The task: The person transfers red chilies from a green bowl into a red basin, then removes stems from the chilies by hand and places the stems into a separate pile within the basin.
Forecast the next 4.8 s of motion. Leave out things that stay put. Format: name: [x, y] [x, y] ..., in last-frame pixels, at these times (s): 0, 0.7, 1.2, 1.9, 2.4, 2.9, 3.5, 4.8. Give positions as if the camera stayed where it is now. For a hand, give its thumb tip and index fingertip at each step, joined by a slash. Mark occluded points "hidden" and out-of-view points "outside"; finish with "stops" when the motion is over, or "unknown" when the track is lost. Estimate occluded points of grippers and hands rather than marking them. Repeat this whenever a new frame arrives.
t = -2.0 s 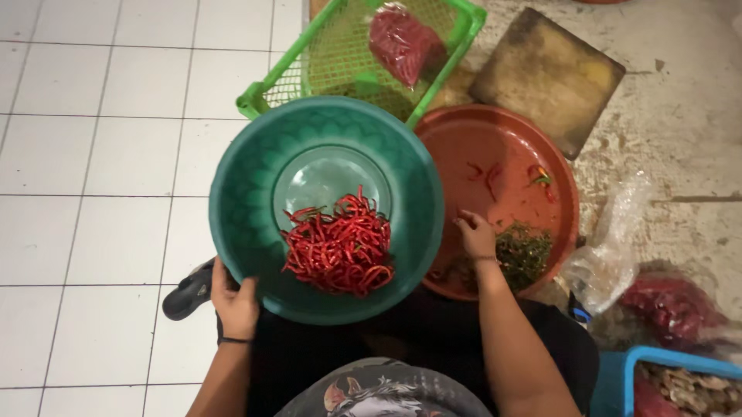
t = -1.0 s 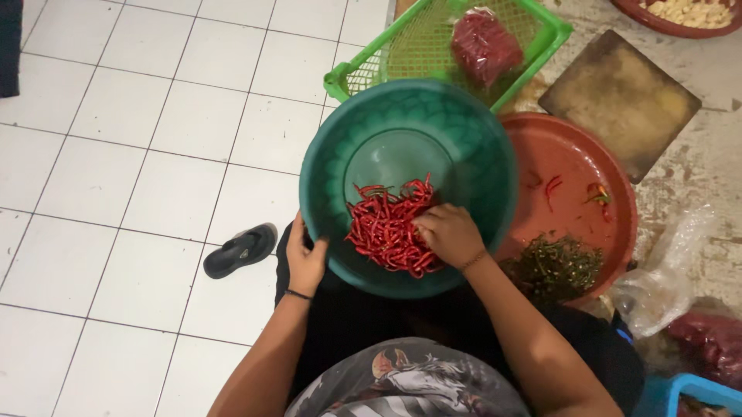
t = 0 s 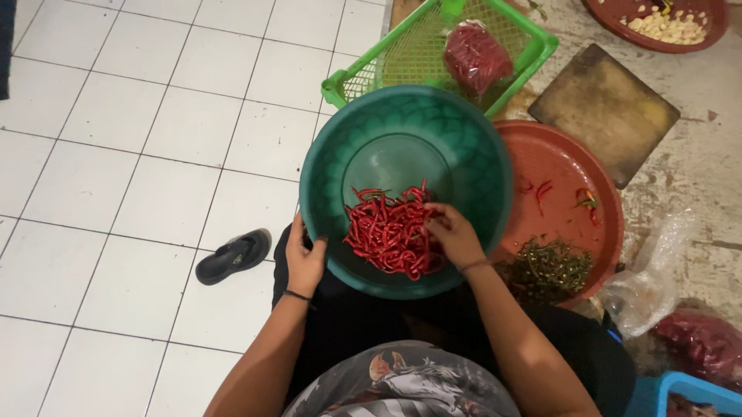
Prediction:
green plastic bowl: [406, 191] [396, 190] [358, 184] [320, 171] [346, 179] [347, 183] [378, 183] [375, 171]
large bunch of thin red chilies: [392, 232] [383, 230] [369, 225] [345, 219] [360, 221] [362, 225] [380, 225] [378, 209]
long plump red chili: hidden [416, 239] [528, 233] [532, 238] [512, 234] hidden hidden [531, 215]
left hand: [323, 238]/[309, 206] [312, 235]/[297, 205] [280, 240]/[269, 217] [253, 229]/[243, 209] [270, 232]/[257, 208] [271, 239]/[258, 211] [295, 236]/[282, 208] [299, 217]/[290, 195]
right hand: [427, 223]/[426, 208] [424, 227]/[423, 224] [530, 231]/[530, 225] [514, 237]/[513, 232] [508, 229]/[507, 226] [505, 235]/[508, 229] [518, 241]/[525, 234] [428, 242]/[423, 236]

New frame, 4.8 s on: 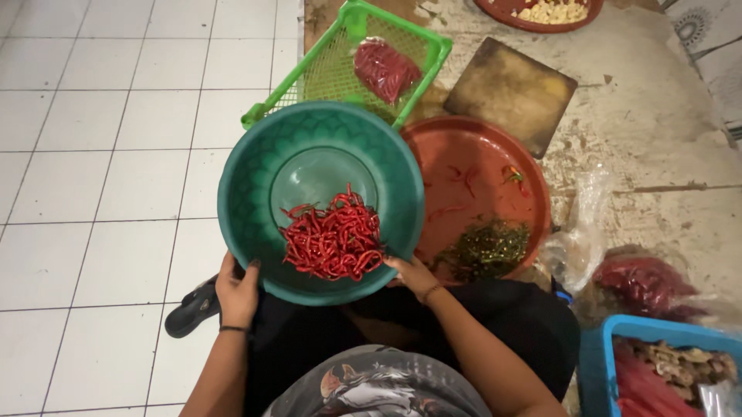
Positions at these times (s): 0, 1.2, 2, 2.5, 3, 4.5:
green plastic bowl: [321, 203] [432, 143] [596, 164] [582, 179] [568, 169] [585, 179]
large bunch of thin red chilies: [333, 237] [402, 196] [546, 189] [538, 195] [532, 190] [534, 197]
small bunch of plump red chilies: [411, 244] [411, 244] [411, 244] [389, 247] [401, 258] [404, 256]
left hand: [256, 262]/[244, 243] [255, 273]/[254, 251] [360, 275]/[362, 269] [377, 241]/[372, 222] [365, 264]/[377, 253] [439, 227]/[439, 216]
right hand: [386, 257]/[382, 252] [462, 246]/[450, 244] [563, 254]/[553, 257] [546, 264]/[536, 261] [544, 253]/[533, 247] [536, 271]/[528, 268]

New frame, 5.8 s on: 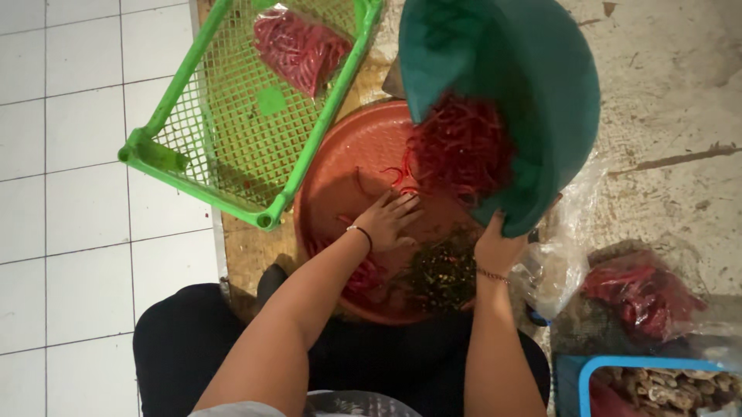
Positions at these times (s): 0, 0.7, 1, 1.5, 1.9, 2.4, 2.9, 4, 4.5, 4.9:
green plastic bowl: [501, 104] [519, 104] [606, 110] [622, 81] [541, 51] [532, 49] stops
large bunch of thin red chilies: [459, 148] [422, 160] [430, 163] stops
long plump red chili: [345, 220] [345, 220] [345, 220] [345, 220] [345, 220] [345, 220] [301, 263] [253, 389] [259, 396] [275, 351]
left hand: [418, 241]/[425, 207] [417, 239]/[423, 206] [415, 239]/[421, 207] [326, 289]/[330, 247] [283, 329]/[276, 293] [303, 304]/[297, 272] [311, 294]/[309, 270] [337, 277]/[342, 262] [340, 281]/[344, 279] [334, 269]/[344, 260]
right hand: [501, 212]/[538, 201] [514, 208]/[569, 208] [542, 212]/[562, 214] [568, 168]/[551, 164] [531, 119]/[523, 125] [426, 229]/[423, 211] [403, 207]/[404, 198] [371, 281]/[365, 279] [353, 299]/[345, 299] [374, 272]/[367, 267]

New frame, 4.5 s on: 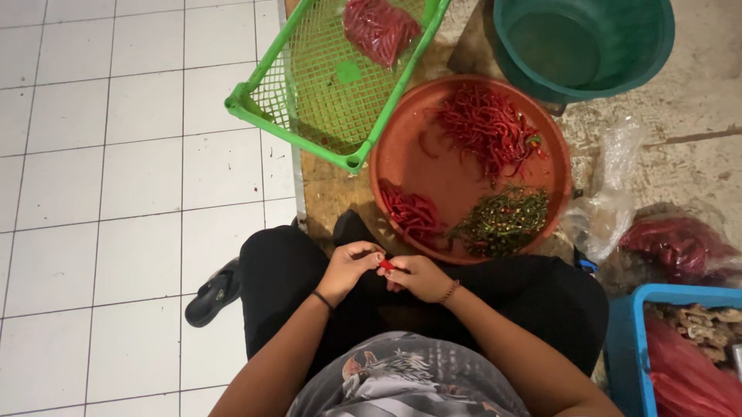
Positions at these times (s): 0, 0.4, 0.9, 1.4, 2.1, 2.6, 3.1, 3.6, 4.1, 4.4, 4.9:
small bunch of plump red chilies: [412, 213] [412, 213] [404, 210] [404, 214] [422, 229] stops
long plump red chili: [385, 265] [395, 237] hidden hidden hidden hidden hidden hidden hidden hidden hidden
slender red chili: hidden hidden hidden hidden hidden hidden [511, 164] [435, 199] [428, 202] [426, 202] [423, 198]
left hand: [377, 257]/[381, 255] [371, 246]/[379, 240] [356, 232]/[375, 237] [361, 234]/[381, 239] [354, 236]/[372, 243] [343, 243]/[362, 251] [350, 240]/[358, 240] [413, 200]/[414, 194] [401, 197]/[403, 197] [403, 203]/[405, 200] [351, 201]/[343, 190]
right hand: [389, 273]/[381, 275] [408, 251]/[401, 248] [416, 228]/[421, 202] [397, 231]/[399, 214] [476, 198]/[475, 192] [487, 194]/[487, 187] [513, 167]/[511, 160] [450, 190]/[445, 186] [436, 201]/[428, 193] [432, 204]/[426, 197] [427, 212]/[427, 208]

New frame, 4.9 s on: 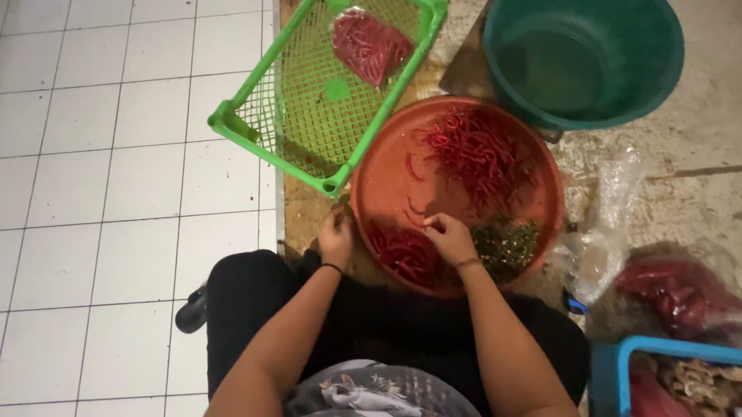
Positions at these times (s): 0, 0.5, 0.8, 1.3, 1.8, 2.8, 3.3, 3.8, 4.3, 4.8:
thin curved red chili: [410, 168] [410, 168] [411, 180] [412, 198] [403, 198] stops
slender red chili: [415, 218] [403, 204] stops
small red chili: hidden hidden hidden hidden [516, 206] [451, 206] [409, 204] stops
left hand: [349, 213]/[343, 201] [381, 249]/[372, 224] [385, 251]/[377, 227] [387, 247]/[377, 221] [386, 270]/[380, 240] stops
right hand: [426, 228]/[427, 223] [430, 200]/[431, 195] [434, 199]/[434, 195] [429, 215]/[428, 207] [516, 205]/[519, 201] [453, 203]/[449, 202] [425, 214]/[425, 208] [425, 217]/[425, 210] [441, 220]/[442, 210] [437, 214]/[438, 208]

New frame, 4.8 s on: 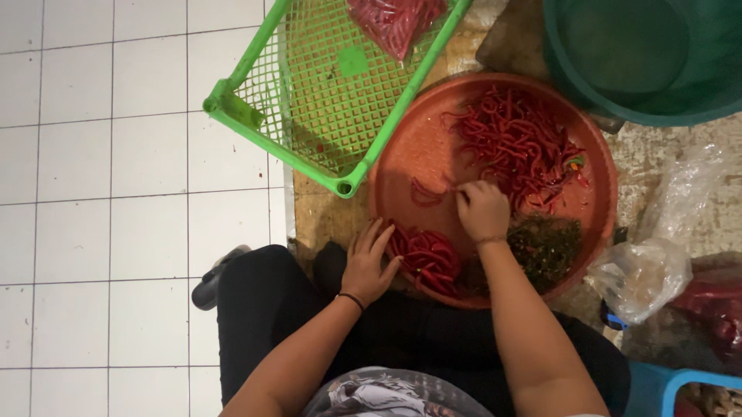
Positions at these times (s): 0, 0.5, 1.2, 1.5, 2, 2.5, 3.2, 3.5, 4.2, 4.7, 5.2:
thin red chili: [456, 188] [461, 187] [455, 189] [456, 191] [454, 187] [451, 196] [445, 202] [448, 201] [455, 200] [468, 205] [464, 217]
right hand: [459, 193]/[461, 187] [470, 179]/[460, 184] [461, 189]/[457, 181] [460, 181]/[454, 186] [457, 188]/[453, 183] [458, 187]/[443, 185] [444, 210]/[442, 208] [425, 212]/[424, 205] [457, 199]/[455, 189] [472, 211]/[470, 198] [528, 201]/[534, 195]

